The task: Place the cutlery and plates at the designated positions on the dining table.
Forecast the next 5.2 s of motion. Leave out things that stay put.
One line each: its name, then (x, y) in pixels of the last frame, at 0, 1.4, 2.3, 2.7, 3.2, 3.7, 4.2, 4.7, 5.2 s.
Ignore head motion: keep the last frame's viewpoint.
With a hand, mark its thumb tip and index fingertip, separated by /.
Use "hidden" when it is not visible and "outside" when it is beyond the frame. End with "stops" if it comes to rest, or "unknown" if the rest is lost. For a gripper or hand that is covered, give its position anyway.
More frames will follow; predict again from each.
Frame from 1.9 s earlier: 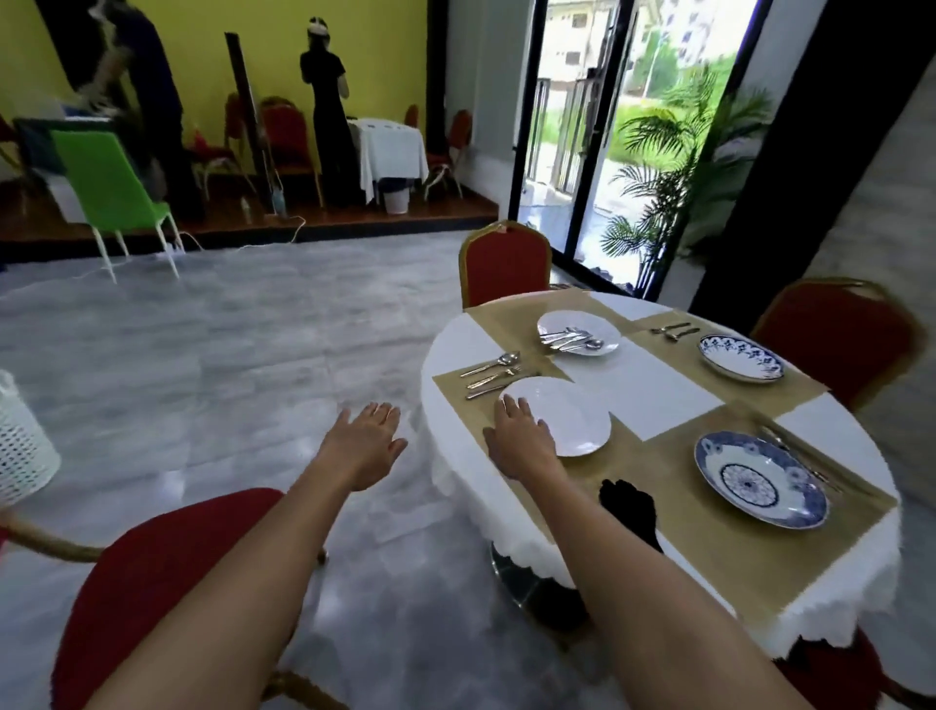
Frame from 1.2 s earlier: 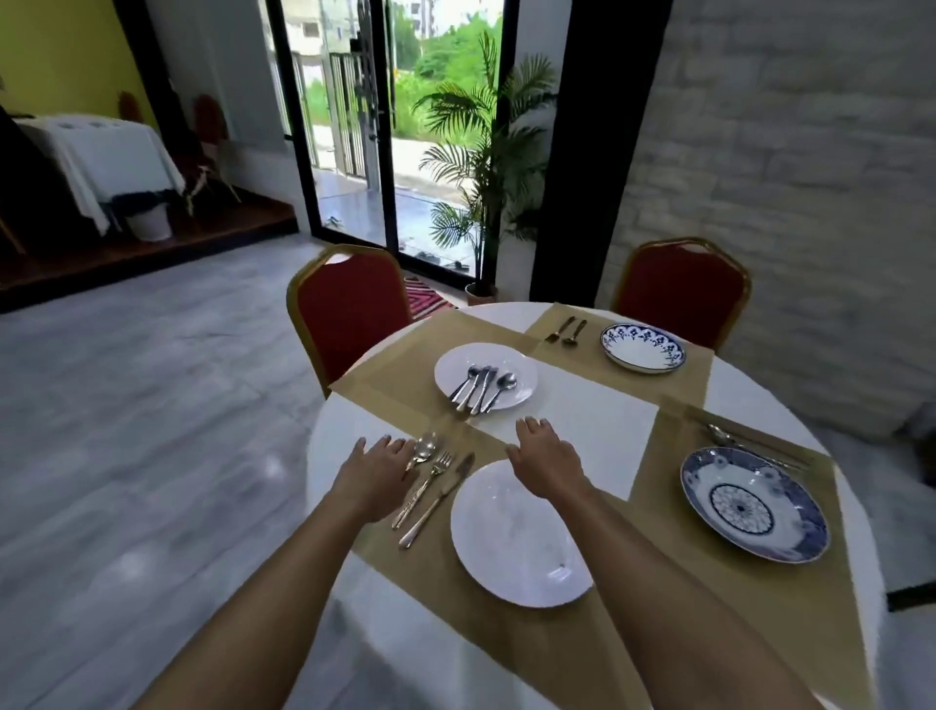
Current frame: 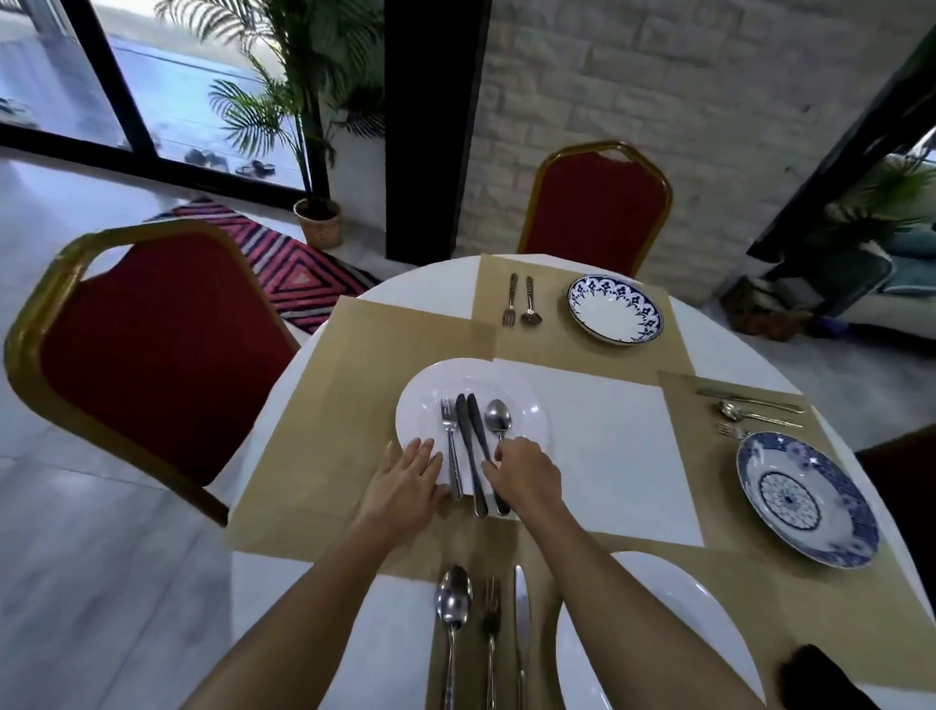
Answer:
silver table knife: (486, 449) outside outside outside outside outside (843, 130) (725, 74) (611, 50)
left hand: (455, 475)/(440, 443) outside outside outside outside outside/(928, 236) (856, 167)/(833, 155) (730, 107)/(710, 97) (628, 86)/(612, 80)
right hand: (488, 454)/(498, 459) outside outside outside outside outside (859, 134)/(854, 144) (738, 78)/(738, 86) (621, 56)/(618, 62)

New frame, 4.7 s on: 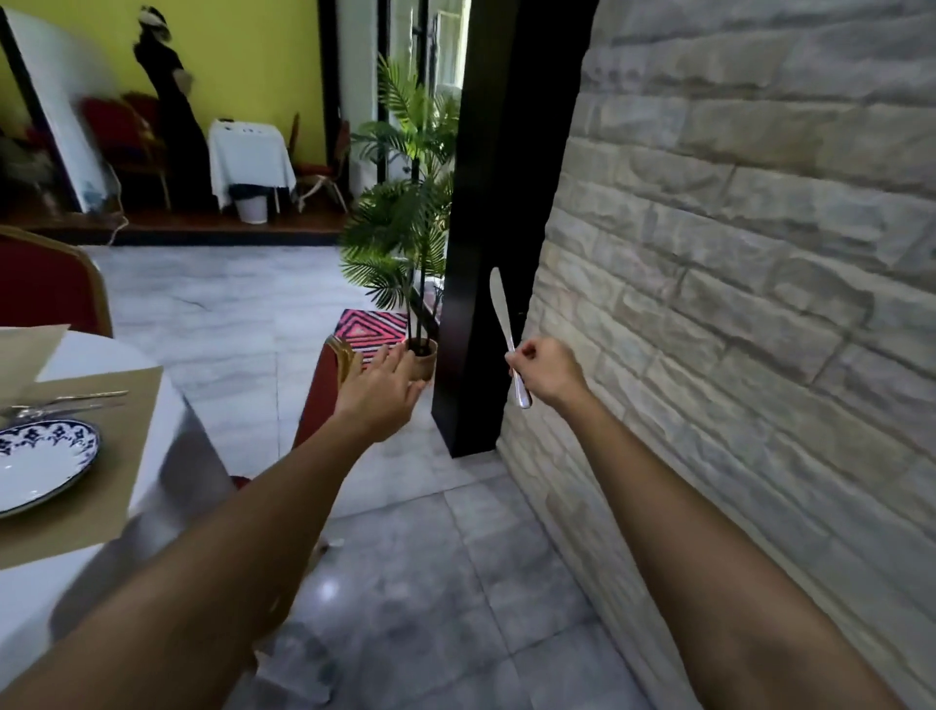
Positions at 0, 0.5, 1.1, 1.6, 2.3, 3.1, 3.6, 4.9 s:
silver table knife: (510, 340) (431, 260) (251, 242) (108, 334) (82, 387) stops
left hand: (420, 378)/(409, 348) (371, 294)/(351, 279) (207, 296)/(180, 294) (132, 394)/(93, 407) (136, 403)/(107, 441) (119, 439)/(58, 461) (181, 613)/(91, 707) unknown
right hand: (507, 351)/(510, 366) (434, 271)/(443, 279) (259, 247)/(266, 251) (124, 336)/(132, 332) (98, 381)/(100, 380) (48, 390)/(4, 401) (95, 598)/outside unknown

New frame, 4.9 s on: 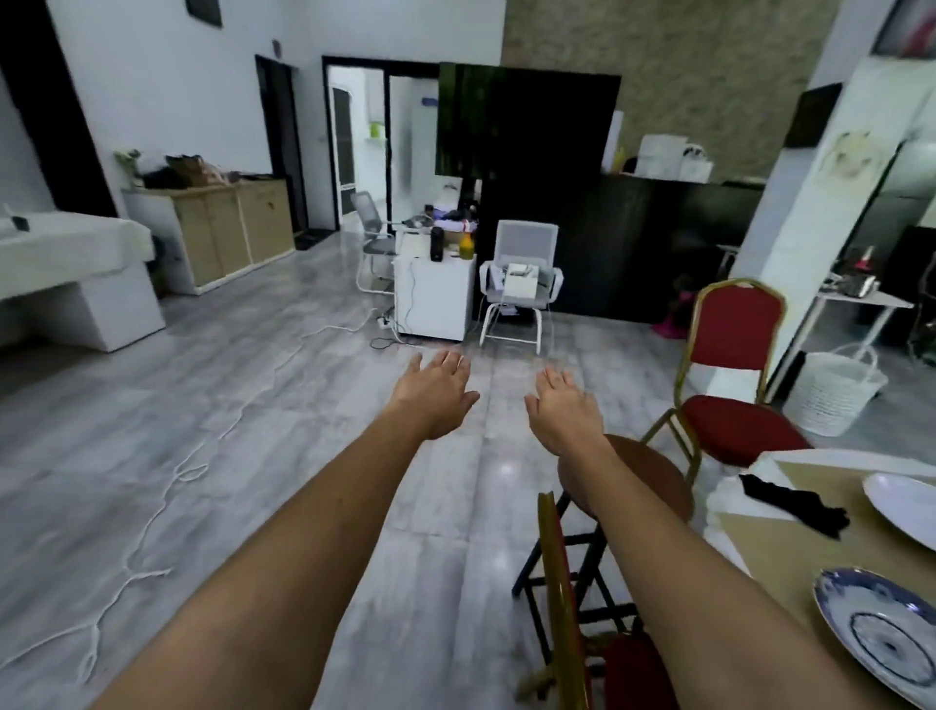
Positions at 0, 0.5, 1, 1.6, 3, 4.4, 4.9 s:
left hand: (473, 388)/(464, 351) (512, 310)/(512, 292) (556, 280)/(562, 269) (680, 301)/(696, 294) outside outside outside
right hand: (531, 393)/(542, 370) (565, 334)/(582, 325) (599, 310)/(616, 307) (725, 325)/(752, 326) outside outside outside

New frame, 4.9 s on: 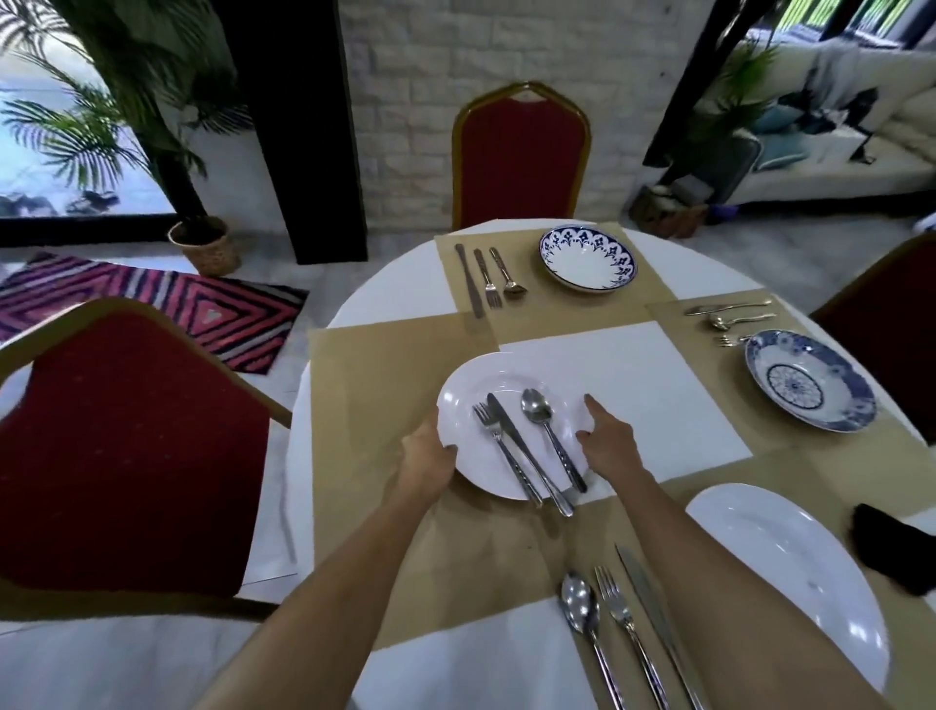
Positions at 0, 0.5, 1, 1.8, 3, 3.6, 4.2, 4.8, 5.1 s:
white round plate: (516, 425) (491, 387) (436, 403) (435, 433) stops
silver spoon: (551, 436) (551, 436) (551, 436) (551, 436) (449, 466) (445, 463) (441, 460) (430, 458) (425, 458)
silver fork: (506, 452) (506, 452) (506, 452) (506, 452) (411, 433) (401, 427) (401, 425) (385, 414) (393, 419)
left hand: (453, 434)/(453, 416) (421, 383)/(429, 362) (375, 362)/(398, 344) (385, 375)/(403, 374) (399, 427)/(400, 429) (392, 420)/(395, 422) (387, 419)/(391, 420) (371, 407)/(370, 411) (386, 411)/(397, 406)
right hand: (582, 431)/(591, 394) (556, 416)/(573, 392) (477, 459)/(497, 449) (444, 500)/(474, 501) (422, 464)/(439, 467) (423, 463)/(447, 462) (416, 446)/(444, 441) (388, 463)/(403, 464) (414, 481)/(432, 488)

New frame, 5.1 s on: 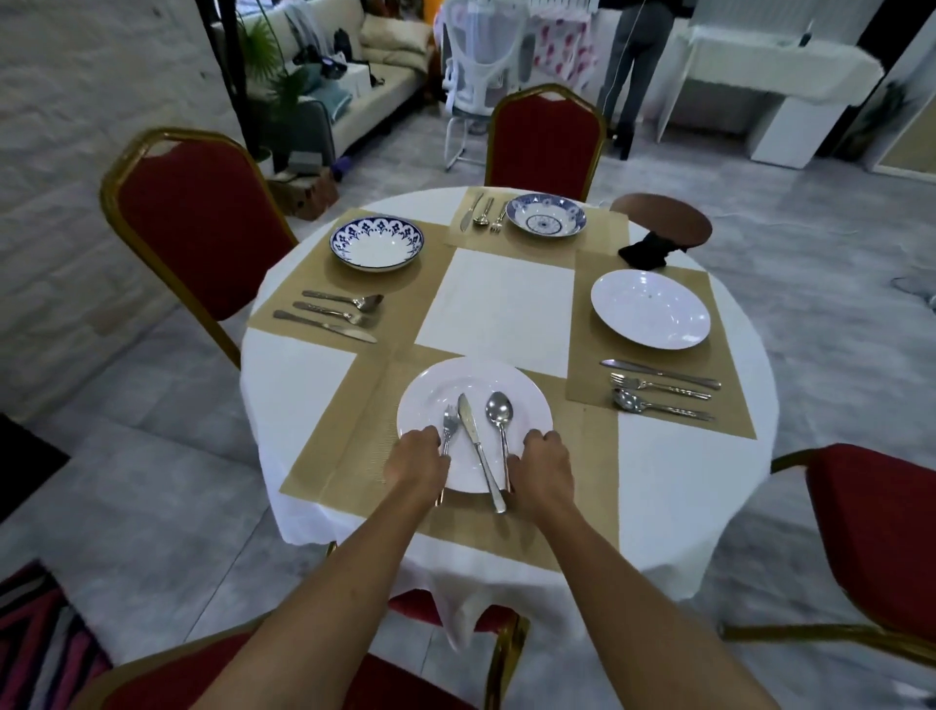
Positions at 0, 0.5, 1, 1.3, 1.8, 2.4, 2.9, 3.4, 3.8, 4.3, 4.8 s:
silver table knife: (480, 451) (480, 451) (380, 396) (335, 415) (332, 422) stops
silver spoon: (503, 436) (507, 429) (470, 386) (387, 394) (370, 421) (366, 419) stops
silver fork: (445, 451) (449, 440) (449, 440) (449, 440) (449, 440) (449, 440) (449, 440) (447, 438) (393, 398) (373, 415) (378, 426)
left hand: (440, 450)/(435, 442) (490, 458)/(475, 461) (389, 406)/(382, 408) (336, 420)/(333, 423) (330, 432)/(322, 426) (330, 427)/(338, 408) (329, 428)/(339, 409) (304, 420)/(301, 387) stops
right hand: (521, 452)/(527, 445) (517, 452)/(515, 458) (472, 409)/(465, 417) (384, 421)/(376, 427) (361, 439)/(362, 438) (353, 435)/(354, 438) (361, 427)/(352, 440) (453, 455)/(459, 452) (394, 415)/(386, 412) (375, 433)/(376, 423) (383, 458)/(387, 422)

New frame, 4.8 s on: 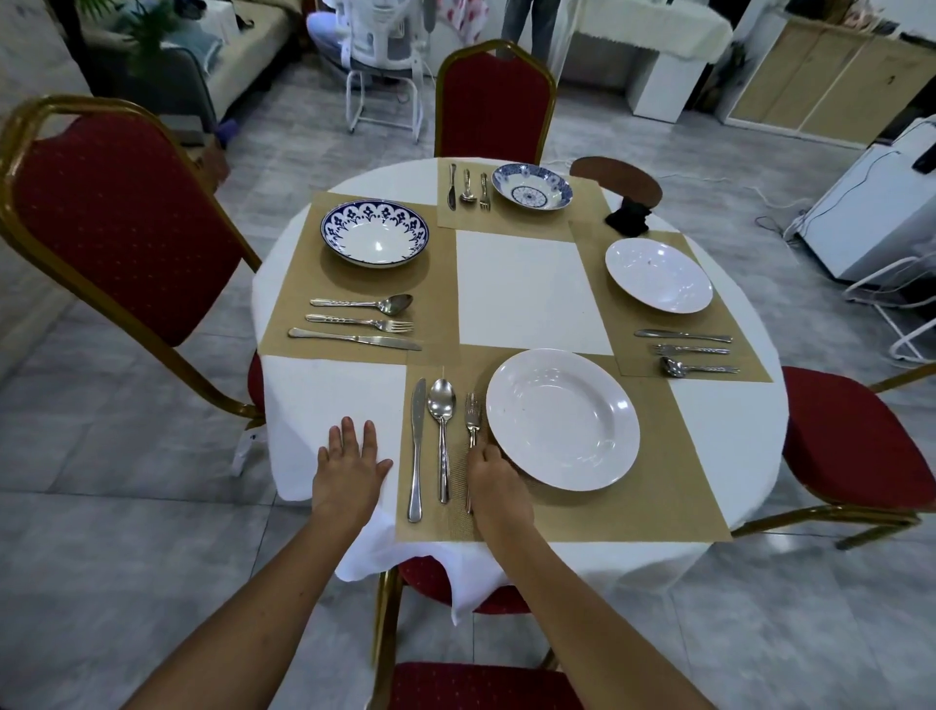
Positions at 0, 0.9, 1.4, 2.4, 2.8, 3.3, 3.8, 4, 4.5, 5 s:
left hand: (386, 457)/(365, 416) (386, 456)/(365, 418) (385, 457)/(366, 417) (645, 398)/(610, 354) (820, 400)/(771, 353) (776, 274)/(736, 249) (728, 244)/(693, 229) (702, 225)/(673, 215) (672, 208)/(656, 216) (625, 218)/(610, 226)
right hand: (493, 477)/(481, 438) (478, 486)/(473, 451) (480, 529)/(475, 487) (779, 451)/(772, 397) outside/(927, 369) (879, 271)/(863, 237) (775, 219)/(759, 198) (734, 201)/(717, 181) (682, 196)/(665, 185) (642, 204)/(625, 195)

